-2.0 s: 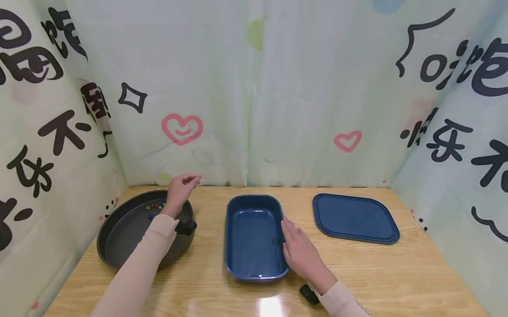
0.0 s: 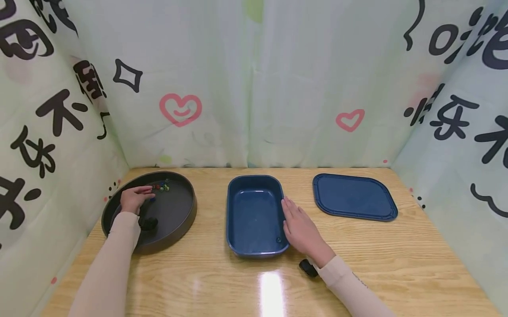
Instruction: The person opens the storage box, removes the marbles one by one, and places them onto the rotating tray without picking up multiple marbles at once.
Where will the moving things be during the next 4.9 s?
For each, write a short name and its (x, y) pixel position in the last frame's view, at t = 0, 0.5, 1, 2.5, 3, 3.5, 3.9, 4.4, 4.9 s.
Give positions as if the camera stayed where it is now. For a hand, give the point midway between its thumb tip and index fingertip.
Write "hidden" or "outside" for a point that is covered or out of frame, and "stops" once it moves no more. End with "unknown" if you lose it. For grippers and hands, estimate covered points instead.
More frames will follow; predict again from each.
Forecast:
blue glass marble: hidden hidden (153, 196) (171, 180) (200, 174) (233, 177) (255, 182) (262, 189) (260, 194)
left hand: (163, 189) (164, 193) (163, 195) (182, 179) (210, 174) (241, 176) (262, 182) (271, 189) (268, 194)

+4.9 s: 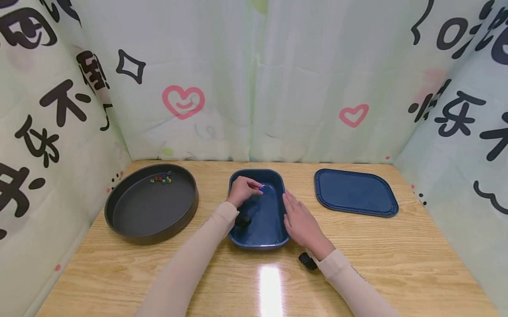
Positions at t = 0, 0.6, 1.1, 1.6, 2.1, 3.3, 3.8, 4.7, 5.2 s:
blue glass marble: (262, 188) (260, 196) (260, 200) stops
left hand: (269, 189) (269, 196) (268, 200) (269, 201) (268, 199) (260, 181) (240, 173) (185, 162) (177, 169)

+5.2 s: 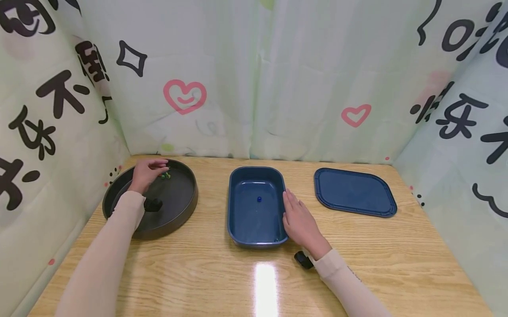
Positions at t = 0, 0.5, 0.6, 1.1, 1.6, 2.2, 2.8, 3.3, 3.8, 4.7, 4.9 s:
yellow-green glass marble: (169, 176) (169, 176) (169, 176) hidden hidden hidden hidden hidden (175, 171) (192, 172) (202, 176)
left hand: (177, 165) (175, 171) (175, 172) (177, 174) (178, 174) (180, 176) (181, 178) (181, 176) (183, 170) (201, 172) (211, 176)

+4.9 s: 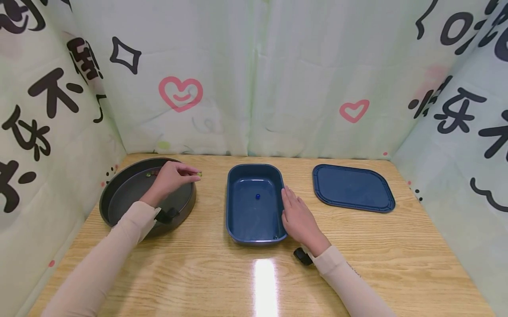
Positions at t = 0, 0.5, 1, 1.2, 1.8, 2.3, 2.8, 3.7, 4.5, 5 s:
yellow-green glass marble: (200, 174) (219, 178) (247, 171) (254, 171) (265, 173) (266, 182) (263, 186) hidden (266, 182) (266, 182)
left hand: (208, 175) (227, 178) (254, 173) (262, 172) (273, 172) (274, 180) (271, 183) (267, 182) (269, 173) (264, 168)

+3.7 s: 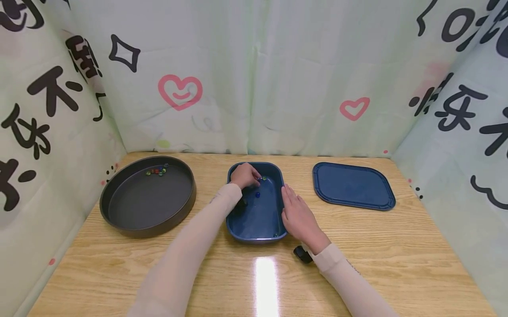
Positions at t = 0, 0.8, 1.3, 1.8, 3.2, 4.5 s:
left hand: (267, 181) (269, 172) (264, 167) (242, 162) (170, 158) (171, 171)

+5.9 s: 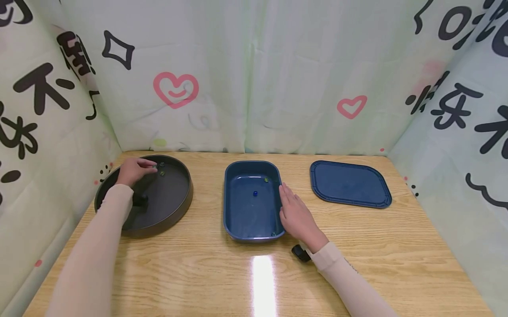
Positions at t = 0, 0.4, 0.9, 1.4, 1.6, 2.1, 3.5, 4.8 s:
clear pale-swirled glass marble: (155, 167) (158, 163) (171, 159) (187, 160) (197, 163) (222, 167) (259, 172) (254, 183)
left hand: (166, 167) (169, 163) (182, 159) (199, 161) (208, 164) (231, 167) (268, 171) (262, 183)

